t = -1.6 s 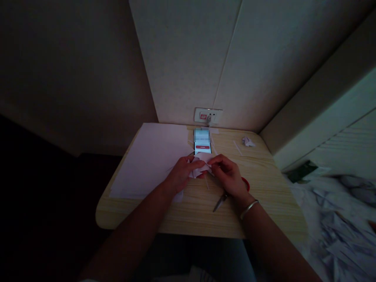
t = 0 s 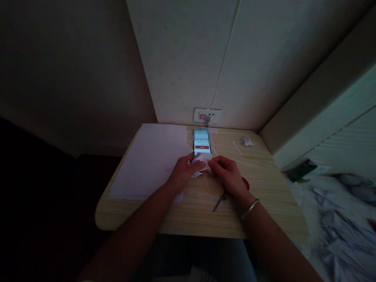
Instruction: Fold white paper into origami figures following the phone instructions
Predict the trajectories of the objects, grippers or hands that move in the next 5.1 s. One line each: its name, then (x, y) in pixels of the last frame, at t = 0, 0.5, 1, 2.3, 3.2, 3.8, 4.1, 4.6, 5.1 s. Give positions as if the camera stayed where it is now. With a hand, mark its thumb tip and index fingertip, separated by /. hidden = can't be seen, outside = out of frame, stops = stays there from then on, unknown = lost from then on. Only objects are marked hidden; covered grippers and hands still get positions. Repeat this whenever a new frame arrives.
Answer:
folded white paper origami figure: (201, 163) (201, 164) (203, 162) (200, 157) stops
left hand: (208, 163)/(207, 161) (209, 163)/(206, 163) (209, 163)/(206, 157) (201, 155)/(200, 152) (206, 160)/(202, 152) (206, 159)/(202, 151) (206, 160)/(203, 152) (203, 156)/(202, 151) (202, 154)/(203, 150)
right hand: (208, 162)/(209, 166) (208, 162)/(210, 168) (209, 163)/(210, 166) (207, 171)/(200, 165) (205, 170)/(203, 167) (206, 167)/(207, 169) stops

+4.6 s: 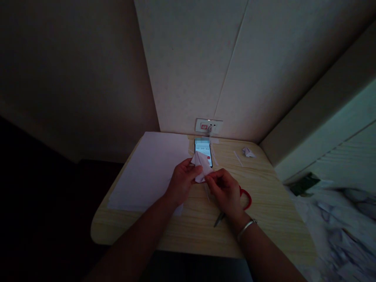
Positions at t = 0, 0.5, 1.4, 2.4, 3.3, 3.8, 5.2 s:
left hand: (205, 168)/(203, 162) (204, 166)/(205, 161) (207, 170)/(201, 158) (204, 168)/(202, 163) (206, 170)/(201, 164) (206, 170)/(199, 162) (204, 170)/(197, 151)
right hand: (207, 178)/(209, 180) (207, 178)/(210, 179) (210, 173)/(211, 176) (206, 176)/(205, 180) (204, 178)/(205, 182) (203, 180)/(204, 184) (212, 176)/(206, 163)

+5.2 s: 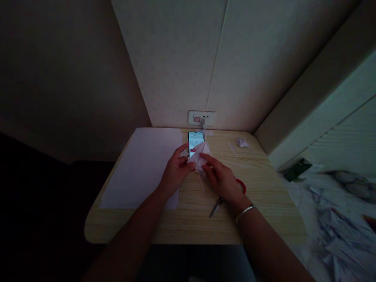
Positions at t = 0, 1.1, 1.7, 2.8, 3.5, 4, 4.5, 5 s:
folded white paper origami figure: (199, 157) (202, 161) (203, 164) (203, 157) stops
left hand: (197, 163)/(189, 144) (199, 162)/(195, 158) (201, 162)/(196, 160) (200, 162)/(197, 161) (202, 163)/(199, 163) (202, 164)/(202, 163) (201, 165)/(197, 160) (201, 163)/(198, 157)
right hand: (205, 168)/(199, 156) (203, 172)/(204, 170) (206, 173)/(207, 178) (209, 162)/(209, 155) (208, 162)/(210, 156) (209, 162)/(212, 152) (206, 165)/(209, 150) (206, 166)/(207, 154)

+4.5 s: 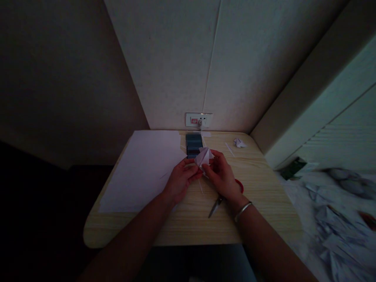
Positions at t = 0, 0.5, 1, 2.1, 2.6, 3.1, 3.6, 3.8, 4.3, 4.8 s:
folded white paper origami figure: (203, 157) (202, 158) (199, 158) (201, 161) (203, 161) (204, 156) (202, 156) (200, 157) (195, 154) (195, 152)
right hand: (204, 166)/(207, 152) (204, 167)/(205, 155) (202, 169)/(203, 155) (202, 169)/(203, 154) (202, 170)/(202, 154) (205, 163)/(210, 151) (204, 165)/(208, 150) (204, 166)/(208, 150) (204, 168)/(200, 166) (205, 168)/(201, 167)

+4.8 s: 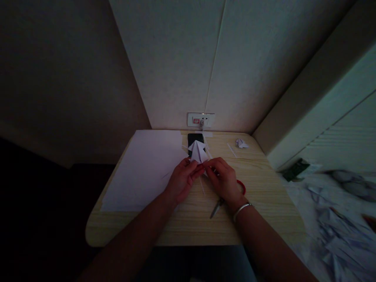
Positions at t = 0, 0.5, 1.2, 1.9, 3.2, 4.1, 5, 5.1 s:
folded white paper origami figure: (197, 152) (196, 153) (193, 153) (193, 152) (192, 153) (190, 149) (170, 146) (170, 145)
left hand: (198, 162)/(196, 161) (197, 162)/(196, 159) (199, 162)/(194, 157) (199, 162)/(197, 158) (199, 163)/(195, 158) (192, 158)/(188, 156) (175, 152)/(173, 154) (175, 152)/(173, 153)
right hand: (207, 168)/(203, 167) (207, 168)/(202, 167) (208, 168)/(202, 166) (207, 168)/(202, 165) (207, 169)/(201, 166) (213, 162)/(209, 160) (201, 148)/(194, 146) (201, 147)/(195, 145)

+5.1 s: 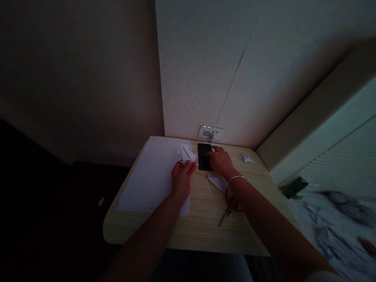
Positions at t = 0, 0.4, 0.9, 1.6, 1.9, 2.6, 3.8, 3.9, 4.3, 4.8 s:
folded white paper origami figure: (187, 154) (186, 154) (186, 154) (186, 155) (186, 155) (186, 155) (187, 155) (190, 155) (207, 161) (214, 163)
left hand: (191, 160)/(188, 162) (191, 160)/(188, 162) (191, 160)/(188, 162) (190, 161)/(188, 162) (190, 161)/(187, 163) (190, 162)/(188, 163) (191, 162)/(188, 164) (193, 162)/(190, 164) (209, 169)/(205, 167) (213, 173)/(211, 168)
right hand: (212, 158)/(205, 156) (199, 156)/(213, 147) (200, 157)/(212, 143) (206, 154)/(219, 142) (222, 158)/(215, 154) (224, 155)/(218, 150) (224, 166)/(217, 163) (224, 166)/(216, 162) (213, 177)/(210, 173) (215, 173)/(216, 175)

